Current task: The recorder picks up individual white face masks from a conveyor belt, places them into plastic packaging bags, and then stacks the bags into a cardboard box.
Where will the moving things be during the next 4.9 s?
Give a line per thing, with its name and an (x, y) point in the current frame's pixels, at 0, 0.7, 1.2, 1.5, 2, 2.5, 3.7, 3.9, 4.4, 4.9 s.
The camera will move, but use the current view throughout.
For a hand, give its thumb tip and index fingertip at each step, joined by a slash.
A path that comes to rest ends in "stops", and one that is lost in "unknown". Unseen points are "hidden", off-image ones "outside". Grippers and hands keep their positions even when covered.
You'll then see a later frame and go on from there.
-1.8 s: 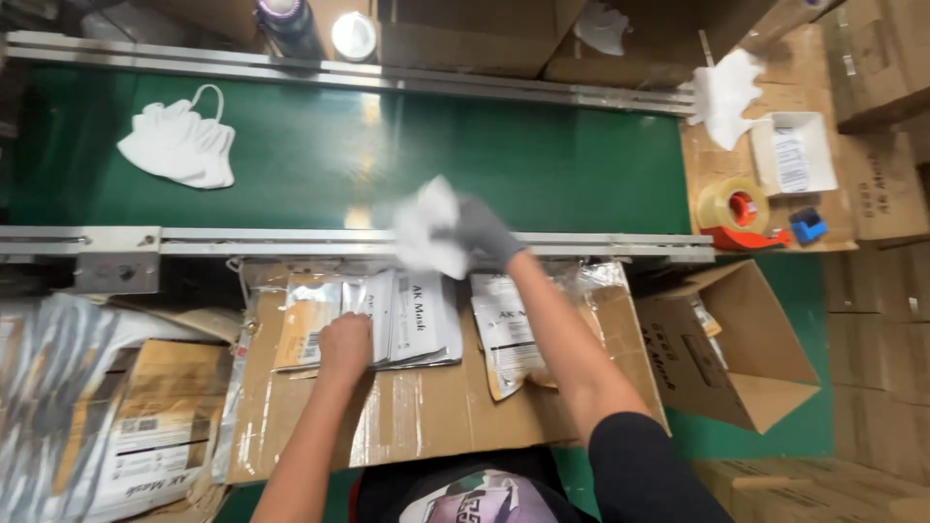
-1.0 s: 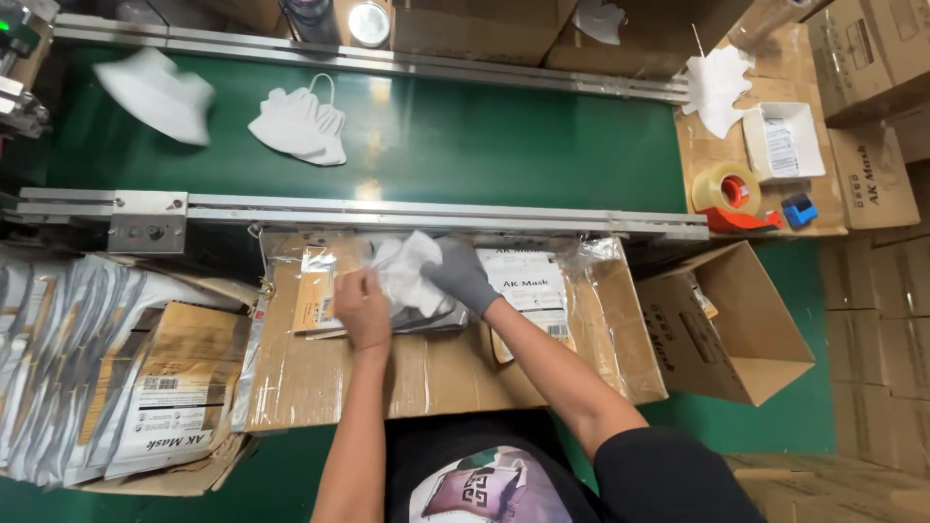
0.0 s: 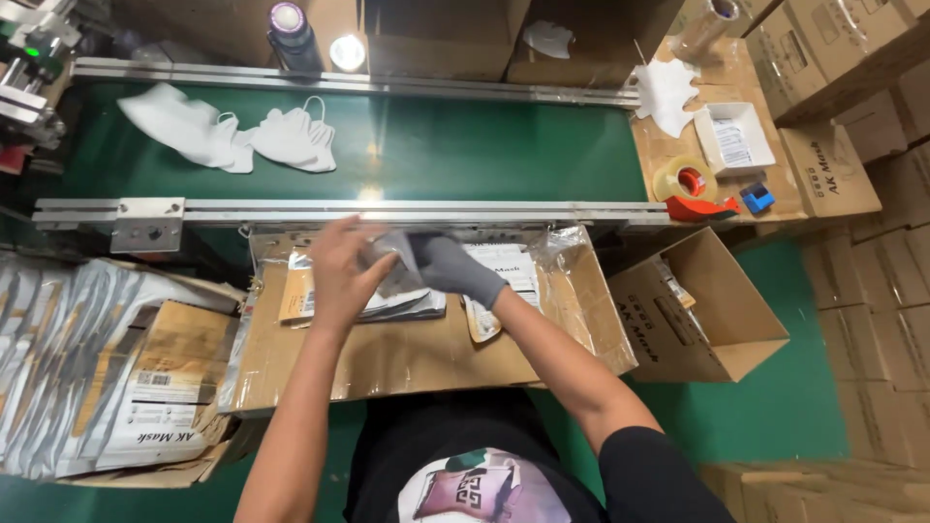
white and orange AK Mask bag: (389, 264) (383, 286) (460, 220) (485, 258) (475, 238) stops
stack of white face masks: (294, 139) (294, 139) (294, 139) (294, 139) (294, 139) (375, 115) (384, 126) (346, 102) (414, 149) (414, 151)
left hand: (397, 250)/(379, 232) (389, 230)/(379, 242) (394, 234)/(397, 235) (492, 338)/(492, 310) (387, 208)/(385, 190) (333, 147)/(303, 129) (232, 131)/(209, 132) (365, 165)/(364, 156) (374, 173)/(346, 159) (372, 177)/(349, 162)
right hand: (403, 268)/(398, 254) (385, 250)/(398, 257) (481, 236)/(486, 219) (502, 256)/(524, 236) (445, 187)/(447, 193) (385, 131)/(387, 124) (399, 150)/(408, 139) (349, 135)/(359, 118) (429, 174)/(438, 161) (427, 173)/(436, 165)

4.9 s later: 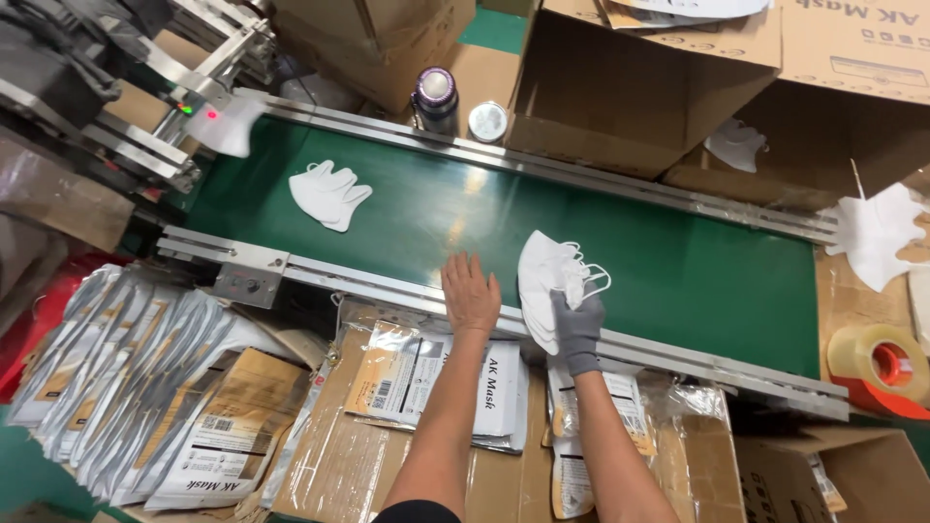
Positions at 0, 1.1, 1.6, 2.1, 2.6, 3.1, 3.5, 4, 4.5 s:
stack of white face masks: (551, 285) (552, 283) (592, 258) (484, 260) (470, 278) (511, 305) (503, 344) (468, 366) hidden
white and orange AK Mask bag: (433, 381) (433, 381) (433, 381) (433, 381) (433, 381) (420, 375) (425, 376) (425, 398) (481, 347)
left hand: (492, 277)/(472, 255) (494, 277)/(476, 253) (417, 207)/(393, 202) (480, 280)/(460, 249) (484, 289)/(457, 234) (439, 377)/(439, 378) (447, 375)/(443, 366) (468, 382)/(468, 373) (474, 392)/(496, 370)
right hand: (555, 290)/(568, 281) (555, 290)/(569, 289) (591, 265)/(616, 244) (504, 266)/(520, 221) (484, 302)/(494, 253) (516, 294)/(523, 276) (510, 345)/(509, 328) (479, 375)/(505, 358) (501, 384)/(498, 365)

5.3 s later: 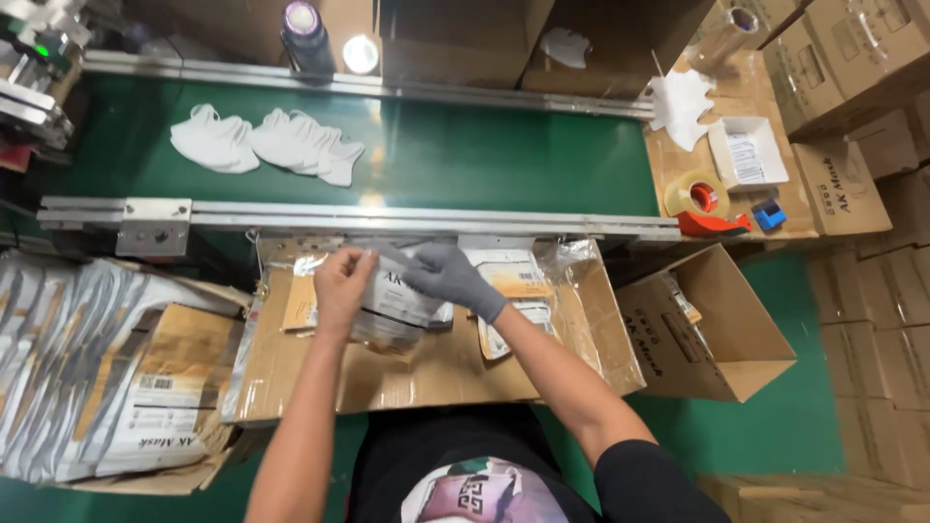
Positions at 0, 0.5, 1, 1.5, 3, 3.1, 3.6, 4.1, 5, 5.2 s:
white and orange AK Mask bag: (389, 298) (394, 295) (505, 289) (513, 270) stops
stack of white face masks: (305, 145) (305, 145) (305, 145) (305, 145) (426, 133) (424, 134) (383, 81) (448, 144) stops
left hand: (374, 256)/(371, 262) (359, 244)/(354, 245) (391, 256)/(388, 251) (402, 217)/(395, 198) (389, 187)/(368, 162) (368, 168)/(355, 165) (335, 147)/(332, 154) (397, 176)/(366, 158) (388, 180)/(368, 166) (389, 181)/(369, 166)
right hand: (404, 280)/(414, 262) (432, 323)/(428, 323) (516, 294)/(534, 289) (444, 210)/(447, 211) (446, 172)/(454, 159) (443, 173)/(450, 166) (397, 140)/(401, 130) (461, 178)/(474, 163) stops

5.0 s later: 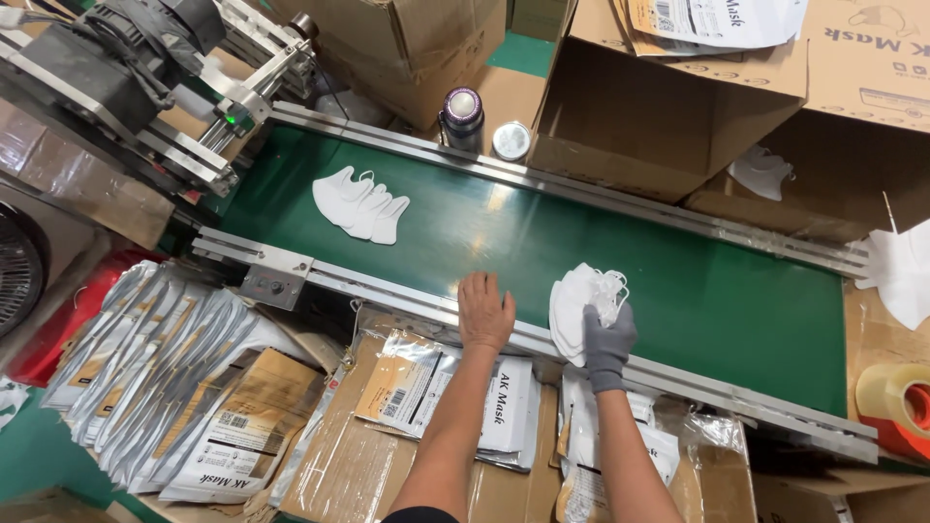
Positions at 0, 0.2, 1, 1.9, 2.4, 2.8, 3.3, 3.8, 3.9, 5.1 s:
stack of white face masks: (584, 309) (585, 311) (582, 301) (514, 273) (513, 283) (500, 287) (513, 284) (563, 280) (534, 300) (504, 359)
left hand: (509, 295)/(492, 275) (509, 296)/(493, 276) (537, 291)/(520, 268) (499, 296)/(494, 266) (481, 320)/(482, 271) (475, 305)/(476, 285) (489, 317)/(484, 300) (489, 331)/(466, 257) (509, 331)/(505, 264) (452, 388)/(457, 376)
right hand: (591, 305)/(608, 295) (592, 307)/(610, 295) (589, 306)/(607, 298) (510, 294)/(518, 264) (509, 312)/(520, 289) (527, 305)/(544, 272) (569, 272)/(535, 258) (547, 307)/(556, 276) (533, 330)/(540, 283) (523, 358)/(520, 347)

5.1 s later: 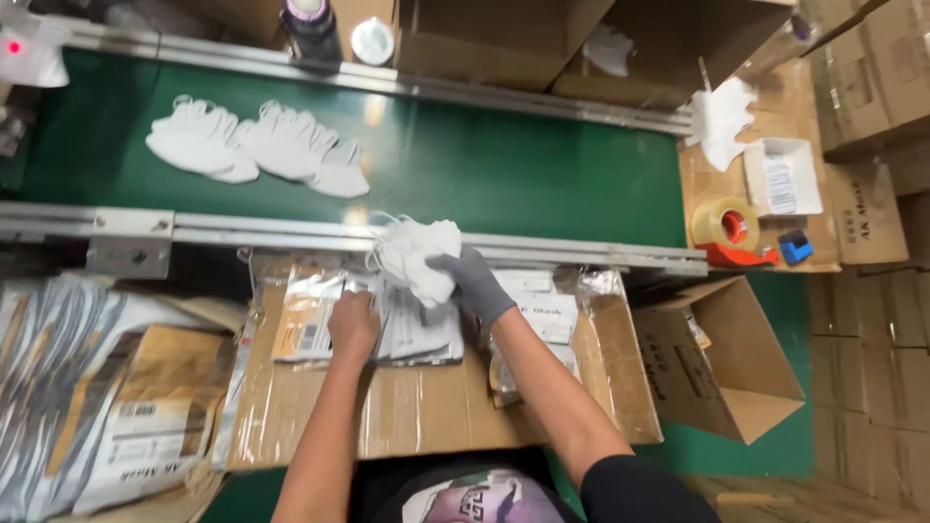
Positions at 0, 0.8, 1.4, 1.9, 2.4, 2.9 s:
stack of white face masks: (418, 257) (433, 303) hidden hidden hidden hidden
white and orange AK Mask bag: (349, 317) (423, 243) (397, 295) (415, 374) (464, 397) (505, 315)
left hand: (368, 311)/(370, 298) (417, 309)/(399, 296) (413, 317)/(442, 305) (374, 305)/(370, 289) (437, 337)/(426, 337) (429, 271)/(427, 268)
right hand: (432, 260)/(426, 251) (438, 293)/(436, 284) (427, 306)/(421, 279) (445, 328)/(450, 321) (446, 350)/(446, 346) (503, 321)/(523, 293)

